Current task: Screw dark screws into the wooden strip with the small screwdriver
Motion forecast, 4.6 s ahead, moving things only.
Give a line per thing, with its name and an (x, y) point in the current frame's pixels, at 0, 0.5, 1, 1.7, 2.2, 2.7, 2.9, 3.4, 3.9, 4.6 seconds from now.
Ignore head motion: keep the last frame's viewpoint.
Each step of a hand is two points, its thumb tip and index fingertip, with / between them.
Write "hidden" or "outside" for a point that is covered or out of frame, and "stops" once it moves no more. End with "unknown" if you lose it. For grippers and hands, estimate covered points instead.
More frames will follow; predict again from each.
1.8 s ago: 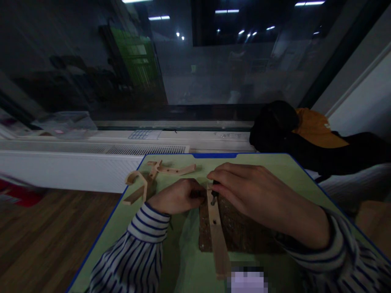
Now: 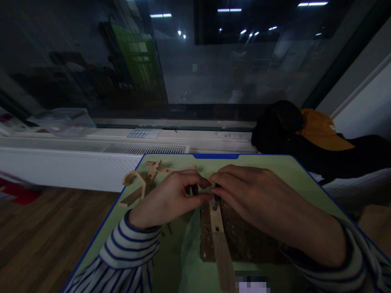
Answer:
small dark screwdriver: (217, 197) (215, 189) (212, 189) (212, 187) (215, 188) (217, 188) (219, 190) (214, 190) stops
left hand: (209, 196)/(208, 193) (217, 195)/(213, 197) (218, 197)/(215, 196) (218, 200)/(214, 201) (221, 200)/(217, 203) (221, 201)/(216, 202) (219, 200)/(214, 204) (221, 200)/(220, 204) (219, 201)/(216, 204) (219, 200)/(216, 201)

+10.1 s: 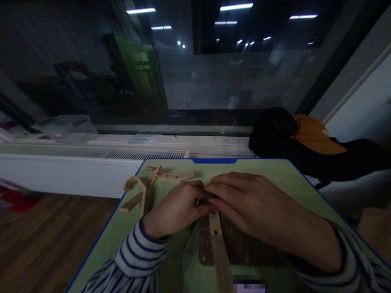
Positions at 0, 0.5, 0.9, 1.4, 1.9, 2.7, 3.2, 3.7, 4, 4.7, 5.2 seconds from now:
right hand: (217, 206)/(206, 195) (220, 205)/(211, 199) (216, 206)/(206, 194) (218, 206)/(210, 203) (220, 205)/(207, 198) (218, 207)/(206, 196) (219, 203)/(212, 201) (220, 206)/(206, 198) stops

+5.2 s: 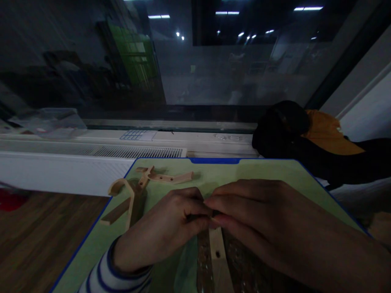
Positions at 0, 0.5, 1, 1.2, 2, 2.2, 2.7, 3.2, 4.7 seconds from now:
left hand: (215, 222)/(216, 228) (219, 227)/(218, 221) (218, 222)/(217, 226) (220, 224)/(217, 225) (219, 223)/(221, 223) (219, 224)/(225, 224) (215, 222)/(221, 231) (216, 219)/(220, 223) (212, 218)/(213, 225)
right hand: (221, 222)/(207, 218) (251, 218)/(218, 210) (256, 219)/(219, 214) (242, 215)/(214, 206) (231, 222)/(208, 217) (234, 221)/(208, 207) (230, 222)/(206, 224) (225, 217)/(204, 205) (239, 219)/(208, 221)

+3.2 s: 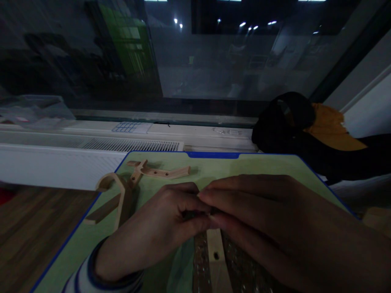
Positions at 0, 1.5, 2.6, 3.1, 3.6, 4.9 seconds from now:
left hand: (215, 220)/(220, 224) (212, 218)/(212, 227) (217, 222)/(217, 224) (216, 221)/(218, 228) (219, 223)/(219, 225) (215, 221)/(216, 233)
right hand: (228, 220)/(203, 205) (243, 220)/(207, 223) (232, 223)/(201, 215) (237, 220)/(203, 223) (229, 219)/(203, 207) (226, 223)/(205, 219)

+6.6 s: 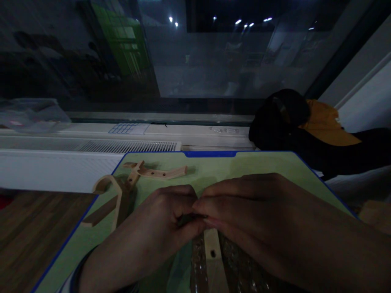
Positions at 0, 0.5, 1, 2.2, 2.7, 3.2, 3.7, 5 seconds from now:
left hand: (203, 220)/(210, 228) (208, 220)/(206, 229) (207, 224)/(210, 233) (204, 223)/(209, 229) (209, 222)/(215, 231) (209, 224)/(213, 229) (208, 224)/(214, 234) (212, 224)/(215, 225)
right hand: (218, 225)/(195, 223) (218, 223)/(197, 218) (220, 226)/(198, 223) (219, 228)/(205, 222) (233, 224)/(223, 234) (232, 224)/(205, 213) (227, 213)/(211, 226) (228, 221)/(198, 216)

